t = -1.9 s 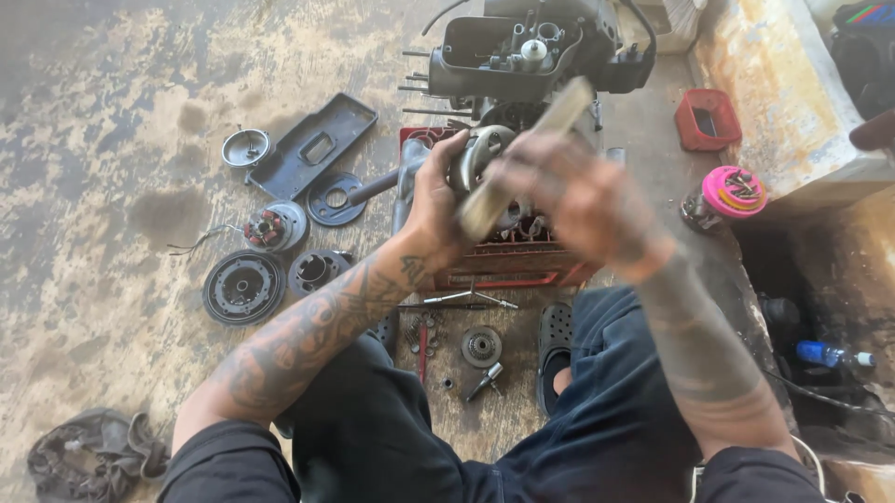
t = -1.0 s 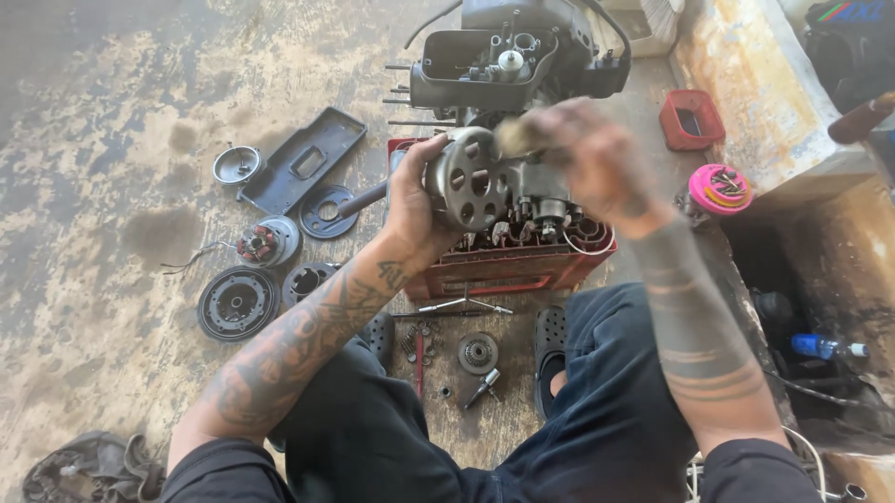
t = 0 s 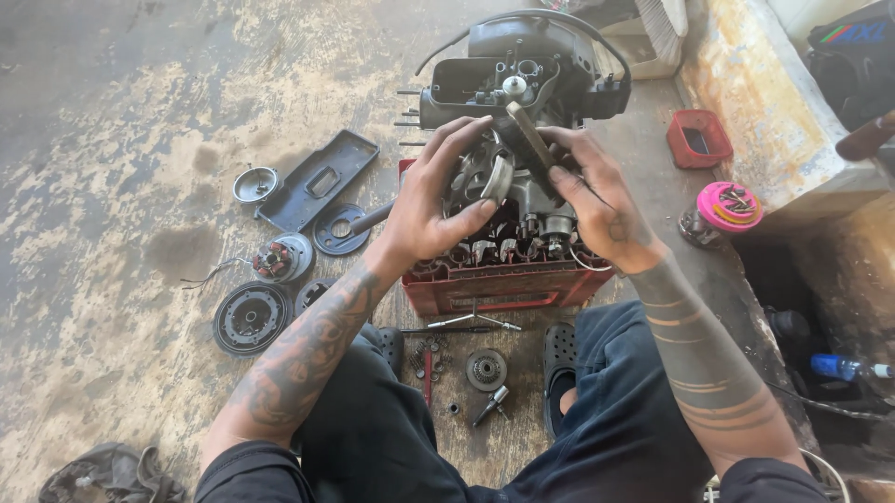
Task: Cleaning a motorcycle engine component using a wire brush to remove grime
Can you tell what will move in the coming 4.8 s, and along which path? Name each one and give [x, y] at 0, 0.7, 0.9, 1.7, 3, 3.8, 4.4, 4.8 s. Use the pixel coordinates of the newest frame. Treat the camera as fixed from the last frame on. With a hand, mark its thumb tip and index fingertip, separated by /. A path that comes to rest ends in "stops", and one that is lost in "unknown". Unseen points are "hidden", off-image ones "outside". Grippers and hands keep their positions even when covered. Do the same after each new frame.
round metal clutch drum with holes: [487, 179] [491, 194] [492, 196] [486, 187] [490, 194] [501, 224] [493, 195] [489, 188]
wooden wire brush: [543, 154] [577, 172] [578, 172] [562, 156] [555, 163] [564, 186] [566, 173] [557, 168]
left hand: [496, 212]/[490, 117] [504, 245]/[495, 119] [505, 249]/[498, 121] [505, 235]/[486, 107] [507, 241]/[491, 112] [509, 280]/[505, 142] [508, 246]/[483, 112] [500, 239]/[475, 107]
right hand: [557, 160]/[537, 121] [583, 175]/[554, 142] [587, 170]/[562, 139] [567, 178]/[560, 132] [556, 185]/[550, 143] [570, 206]/[554, 153] [567, 204]/[561, 159] [558, 199]/[555, 148]

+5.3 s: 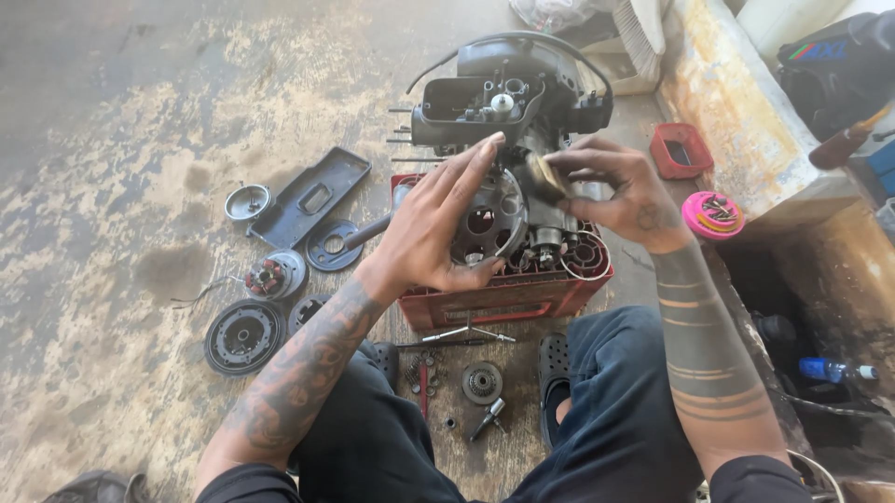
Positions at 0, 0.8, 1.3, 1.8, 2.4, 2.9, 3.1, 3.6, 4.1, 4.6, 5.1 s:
round metal clutch drum with holes: [488, 217] [504, 247] [525, 230] [546, 213] [487, 205] [494, 196] [504, 203] [506, 210] [492, 204] [497, 211] [501, 205]
wooden wire brush: [552, 182] hidden hidden hidden [566, 186] [560, 172] [562, 170] [557, 171] [553, 171] [568, 174] [561, 197]
left hand: [502, 264]/[493, 145] [517, 271]/[515, 193] unknown
right hand: [551, 209]/[545, 155] [481, 176]/[469, 143] unknown

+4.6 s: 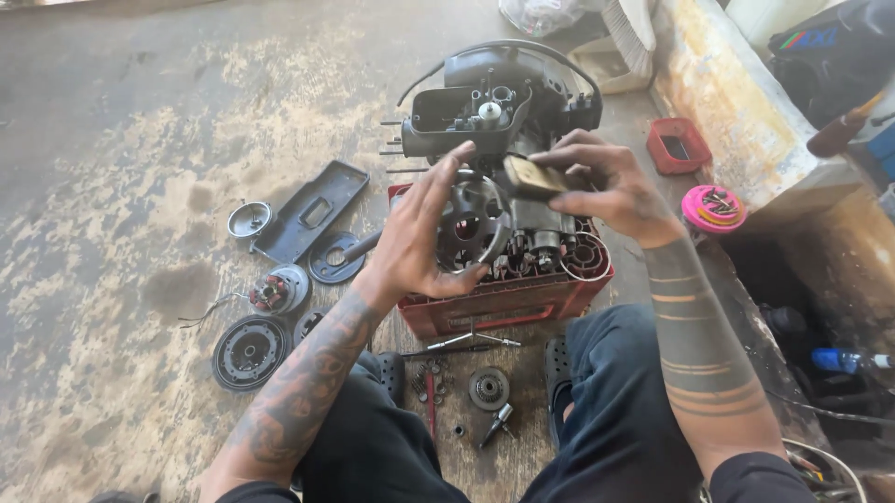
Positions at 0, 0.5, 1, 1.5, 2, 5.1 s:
round metal clutch drum with holes: [470, 222] [474, 216] [434, 197] [446, 198] [491, 203] [452, 169]
wooden wire brush: [543, 180] [539, 204] [542, 168] [444, 232] [515, 185] [784, 235]
left hand: [487, 269]/[452, 157] [492, 259]/[457, 141] [400, 165]/[430, 162] [417, 181]/[461, 181] [454, 169]/[492, 177] [422, 134]/[469, 137]
right hand: [545, 217]/[532, 166] [526, 167]/[519, 144] [531, 157]/[537, 130] [471, 242]/[442, 209] [523, 202]/[508, 170] [775, 263]/[793, 236]

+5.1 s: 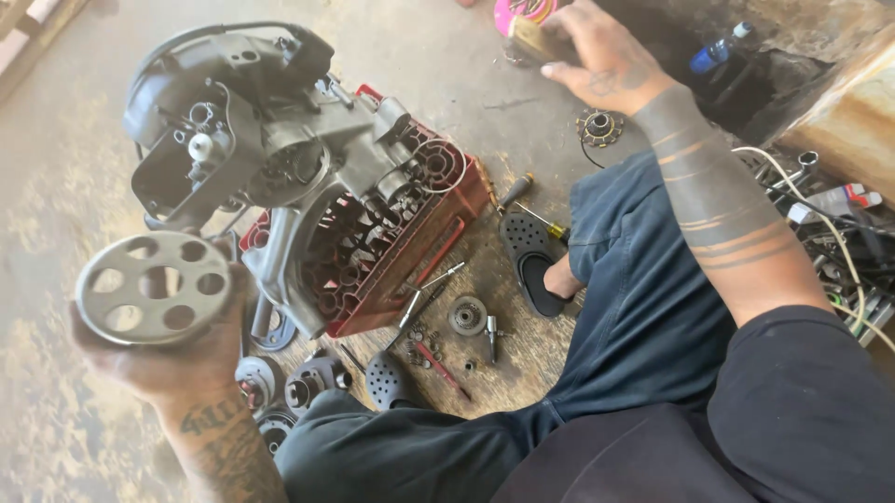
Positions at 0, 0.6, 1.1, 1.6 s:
round metal clutch drum with holes: [155, 288] [137, 354] [171, 355] [275, 266]
wooden wire brush: [536, 41] hidden hidden [316, 185]
left hand: [73, 303]/[145, 243] [52, 375]/[127, 304] [75, 371]/[149, 314] [210, 263]/[267, 236]

